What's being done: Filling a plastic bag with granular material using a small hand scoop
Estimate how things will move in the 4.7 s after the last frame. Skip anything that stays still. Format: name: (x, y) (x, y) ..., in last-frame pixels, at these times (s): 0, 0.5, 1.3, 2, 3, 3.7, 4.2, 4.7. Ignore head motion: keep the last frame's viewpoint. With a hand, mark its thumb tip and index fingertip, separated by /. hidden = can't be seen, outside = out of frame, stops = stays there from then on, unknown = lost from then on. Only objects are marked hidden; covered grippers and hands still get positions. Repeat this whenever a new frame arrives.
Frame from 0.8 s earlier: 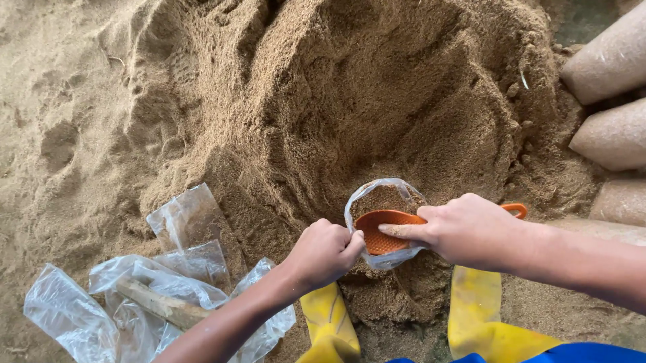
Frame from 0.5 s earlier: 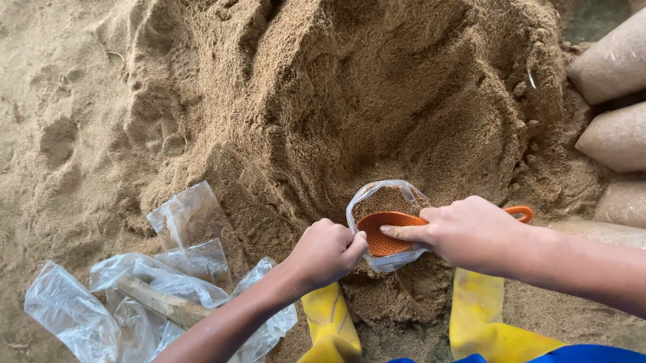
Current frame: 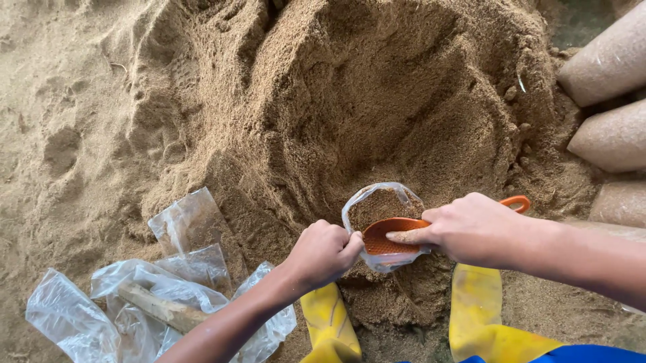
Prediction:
orange plastic scoop: (424, 231) (435, 216) (431, 219) (440, 111) hidden (392, 79) (347, 90) (447, 12)
open clear plastic bag of sawdust: (384, 227) (385, 226) (385, 226) (391, 227) (395, 227) (398, 220) (394, 223) (396, 227)
left hand: (360, 234)/(338, 259) (361, 234)/(335, 258) (361, 234)/(334, 258) (371, 232)/(341, 264) (379, 242)/(344, 265) (384, 240)/(349, 260) (380, 236)/(346, 259) (380, 235)/(346, 257)
right hand: (427, 241)/(402, 238) (444, 228)/(413, 226) (439, 229)/(404, 225) (450, 111)/(421, 89) (435, 27)/(423, 33) (376, 75)/(351, 90) (348, 89)/(321, 76) (447, 17)/(438, 17)

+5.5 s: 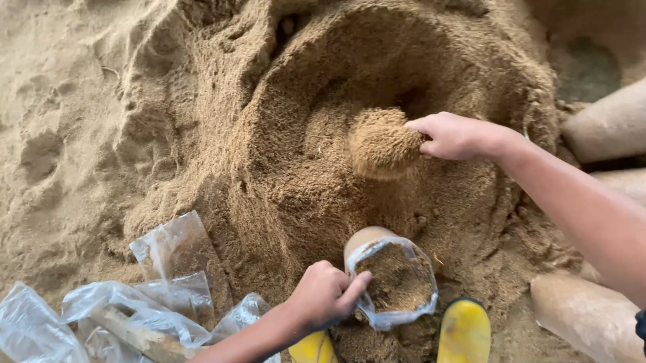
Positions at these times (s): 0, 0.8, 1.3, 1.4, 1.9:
orange plastic scoop: (419, 139) (437, 211) (399, 154) (394, 155) (420, 172)
left hand: (369, 277)/(333, 301) (355, 283)/(336, 324) (358, 310)/(337, 321) (360, 316)/(332, 321) (365, 314)/(345, 319)
right hand: (426, 143)/(403, 132) (462, 214)/(401, 198) (407, 156)/(398, 143) (403, 158)/(391, 147) (432, 176)/(412, 160)

